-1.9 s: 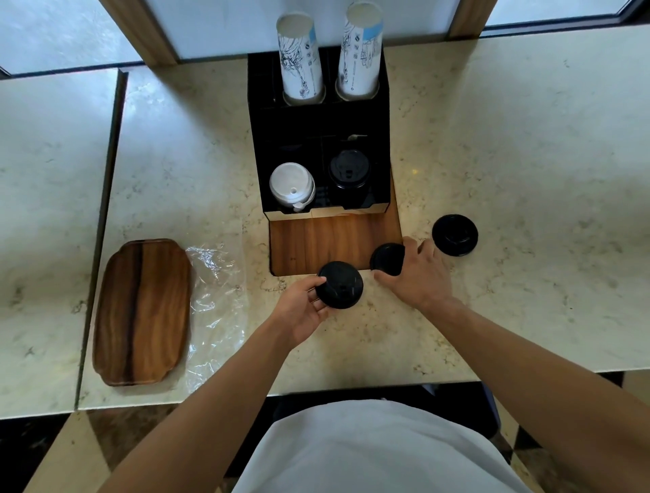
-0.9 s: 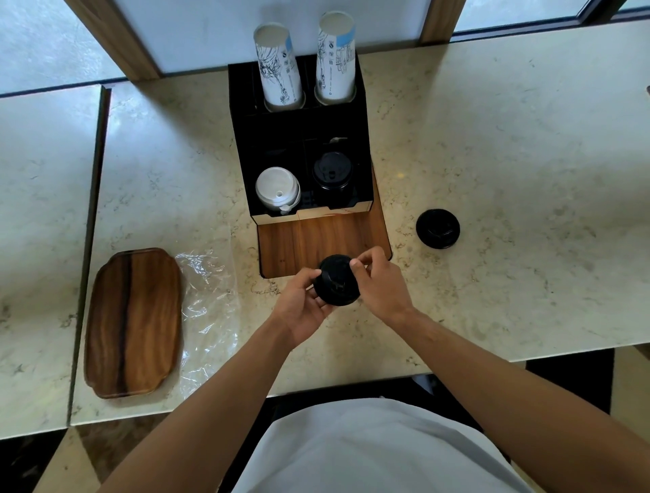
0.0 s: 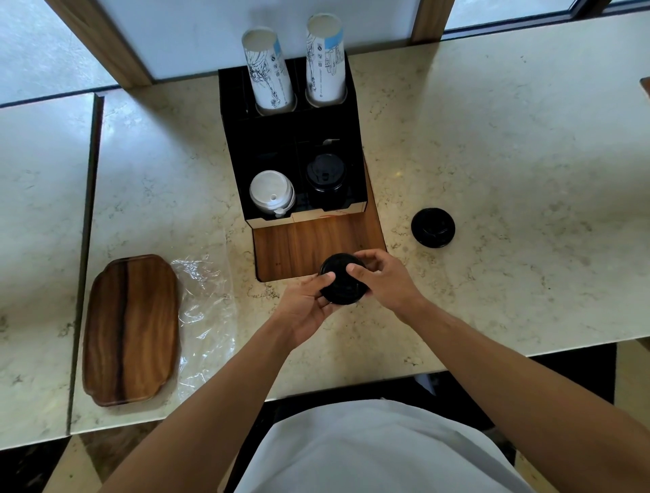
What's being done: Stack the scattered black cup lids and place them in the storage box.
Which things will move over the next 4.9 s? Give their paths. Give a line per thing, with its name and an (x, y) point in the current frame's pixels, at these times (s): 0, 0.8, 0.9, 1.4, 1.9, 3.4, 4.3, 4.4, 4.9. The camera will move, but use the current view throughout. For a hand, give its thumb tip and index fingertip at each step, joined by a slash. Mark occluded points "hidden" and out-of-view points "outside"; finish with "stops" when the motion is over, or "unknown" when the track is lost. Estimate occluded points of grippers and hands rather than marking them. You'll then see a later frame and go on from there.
black cup lid: (433, 228) (433, 228) (433, 228) (433, 228) (433, 228) (377, 249) (335, 276) (334, 277) (321, 278)
left hand: (333, 276)/(338, 274) (336, 275)/(339, 270) (336, 278)/(339, 272) (335, 281)/(337, 273) (338, 282)/(331, 270) (333, 278)/(336, 268) (319, 294)/(334, 272) (316, 292)/(334, 273) (311, 275)/(316, 271)
right hand: (349, 263)/(353, 255) (354, 264)/(352, 250) (355, 264)/(351, 250) (351, 264)/(351, 254) (357, 265)/(354, 261) (390, 233)/(358, 249) (316, 282)/(348, 254) (314, 285)/(348, 255) (328, 264)/(336, 251)

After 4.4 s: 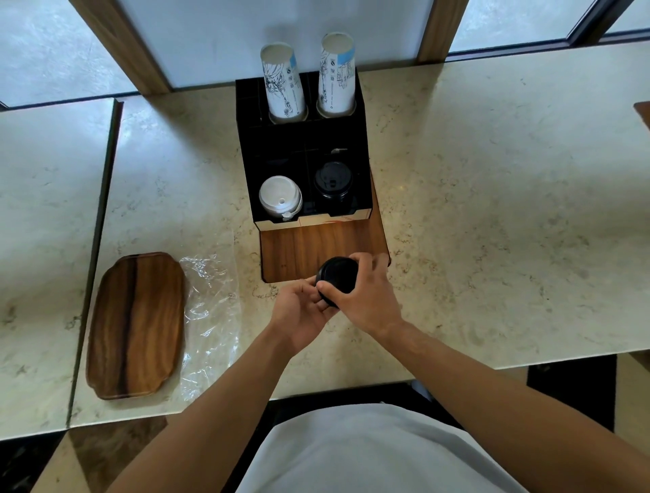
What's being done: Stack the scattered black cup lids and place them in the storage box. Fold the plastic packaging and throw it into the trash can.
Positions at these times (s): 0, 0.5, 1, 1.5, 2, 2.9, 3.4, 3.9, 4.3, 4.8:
black cup lid: (338, 278) (326, 279) (330, 244) (333, 178) (335, 170) stops
clear plastic packaging: (210, 320) (210, 320) (210, 320) (210, 320) (210, 320) (210, 320) (210, 320) (210, 320) (208, 322) (243, 298)
left hand: (321, 292)/(338, 275) (316, 275)/(321, 273) (312, 253)/(308, 250) (315, 183)/(313, 181) (317, 173)/(320, 175) (309, 176)/(313, 182) (272, 213)/(278, 223) (168, 304)/(179, 315) (191, 329)/(186, 326) (228, 303)/(230, 309)
right hand: (319, 285)/(352, 258) (333, 266)/(340, 254) (349, 230)/(344, 231) (353, 173)/(356, 170) (354, 165)/(357, 159) (347, 175)/(359, 159) (324, 228)/(325, 227) (249, 305)/(254, 315) (235, 308)/(242, 314) (270, 291)/(268, 292)

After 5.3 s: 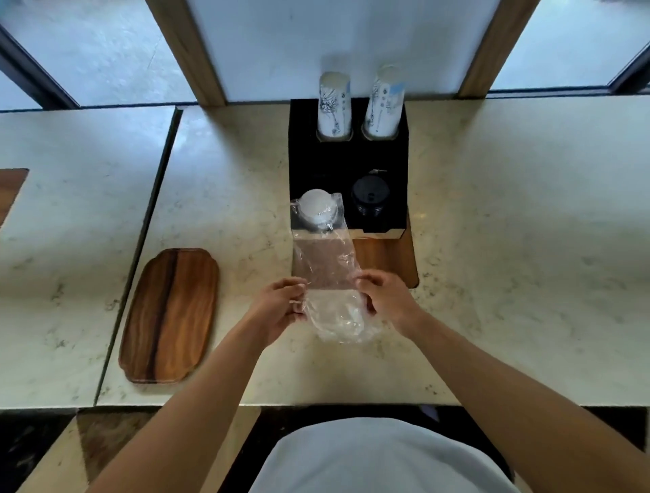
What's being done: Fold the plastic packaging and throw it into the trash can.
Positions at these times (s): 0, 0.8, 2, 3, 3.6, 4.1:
clear plastic packaging: (330, 280) (345, 276) (338, 285) (353, 315) (350, 293) (352, 294)
left hand: (303, 292)/(307, 287) (342, 304)/(333, 277) (319, 301)/(327, 287) (352, 325)/(353, 308) (347, 296)/(340, 293) (351, 319)/(347, 277)
right hand: (357, 280)/(349, 279) (370, 285)/(370, 293) (363, 293)/(353, 289) (359, 309)/(346, 292) (346, 299)/(343, 284) (363, 320)/(354, 276)

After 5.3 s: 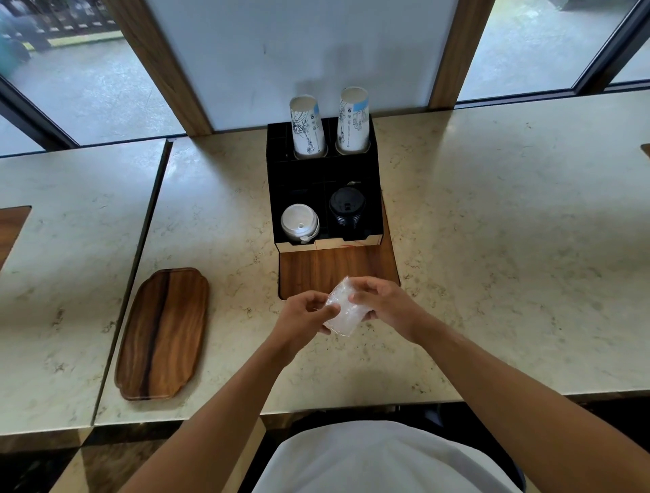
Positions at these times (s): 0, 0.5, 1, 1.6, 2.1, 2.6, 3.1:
clear plastic packaging: (345, 307) (364, 310) (435, 351) (538, 475) outside (496, 478) (470, 441)
left hand: (337, 306)/(336, 303) (356, 309)/(354, 307) (418, 343)/(417, 341) (521, 449)/(519, 448) (517, 491)/(517, 489) (486, 460)/(495, 464) (465, 429)/(467, 430)
right hand: (348, 294)/(345, 283) (375, 315)/(381, 296) (443, 359)/(456, 349) (538, 489)/outside outside (491, 489)/outside (467, 448)/(474, 453)

